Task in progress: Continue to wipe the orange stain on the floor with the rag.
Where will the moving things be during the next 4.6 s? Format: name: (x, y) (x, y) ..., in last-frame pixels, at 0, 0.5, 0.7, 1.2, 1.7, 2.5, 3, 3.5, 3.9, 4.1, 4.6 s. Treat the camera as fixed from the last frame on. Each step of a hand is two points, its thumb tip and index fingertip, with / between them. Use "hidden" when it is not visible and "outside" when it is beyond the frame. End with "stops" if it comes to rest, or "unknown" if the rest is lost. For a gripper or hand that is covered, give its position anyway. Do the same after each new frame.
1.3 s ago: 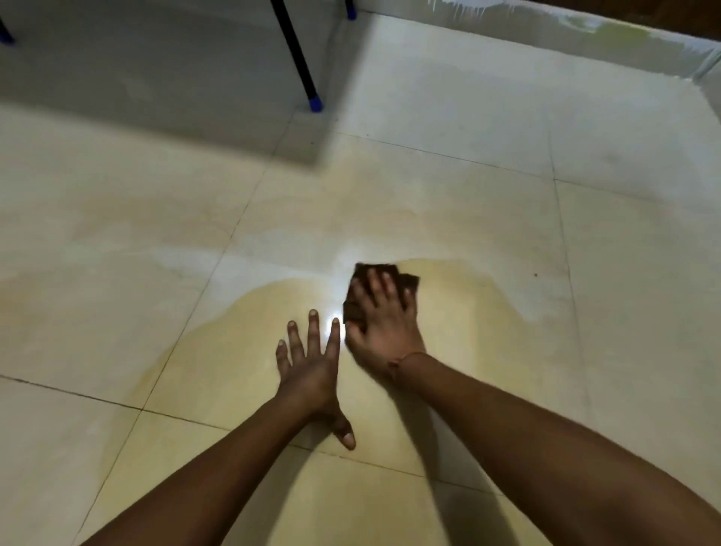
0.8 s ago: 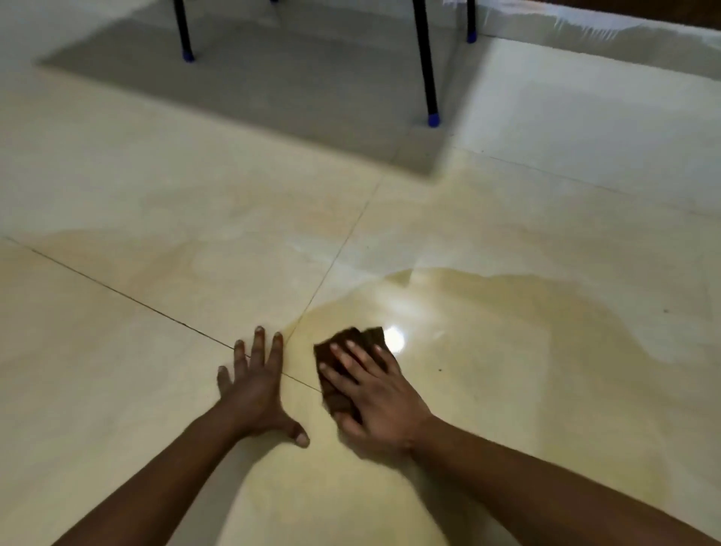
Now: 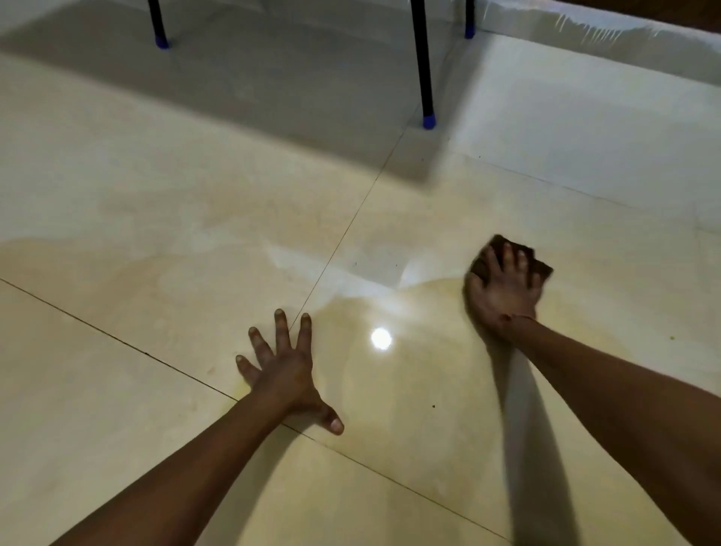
brown plaid rag: (510, 263) (407, 366) (386, 311) (312, 357) (256, 356) (657, 463) (673, 434) (381, 388) (253, 397) (279, 446) (610, 519)
left hand: (342, 430)/(302, 314) (345, 424)/(301, 318) (273, 479)/(210, 373) (228, 515)/(180, 396) (233, 503)/(179, 396) (503, 514)/(484, 399) outside/(538, 422) (283, 449)/(244, 388) (199, 446)/(195, 397) (222, 436)/(197, 397) (493, 489)/(468, 429)
right hand: (472, 277)/(485, 252) (392, 419)/(375, 364) (353, 341)/(358, 297) (286, 399)/(283, 348) (238, 389)/(226, 348) (614, 481)/(629, 428) (621, 438)/(645, 401) (347, 431)/(349, 374) (229, 450)/(221, 395) (267, 511)/(248, 447) outside/(579, 479)

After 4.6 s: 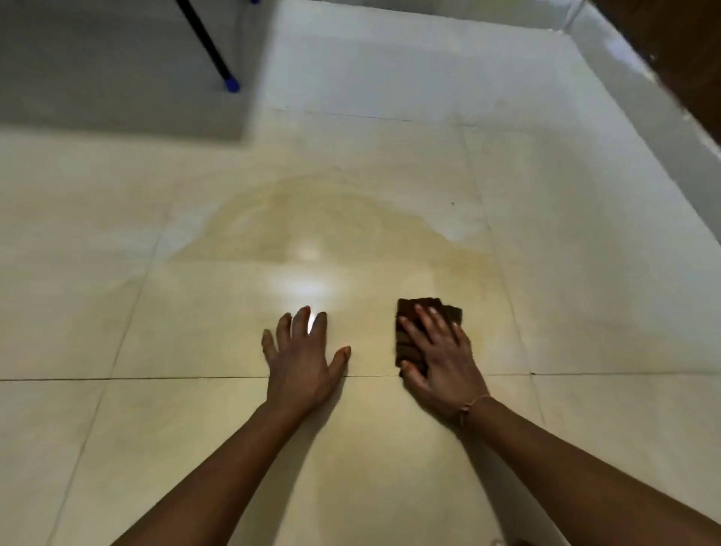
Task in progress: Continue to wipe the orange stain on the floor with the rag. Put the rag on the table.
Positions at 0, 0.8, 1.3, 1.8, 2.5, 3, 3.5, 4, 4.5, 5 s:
brown plaid rag: (426, 329) (233, 363) (100, 455) (203, 478) hidden hidden hidden hidden hidden hidden
left hand: (345, 346)/(323, 317) (90, 446)/(56, 430) (21, 504)/(25, 455) (54, 489)/(59, 470) unknown
right hand: (406, 363)/(404, 314) (202, 415)/(205, 364) (108, 517)/(65, 481) (206, 508)/(213, 491) unknown

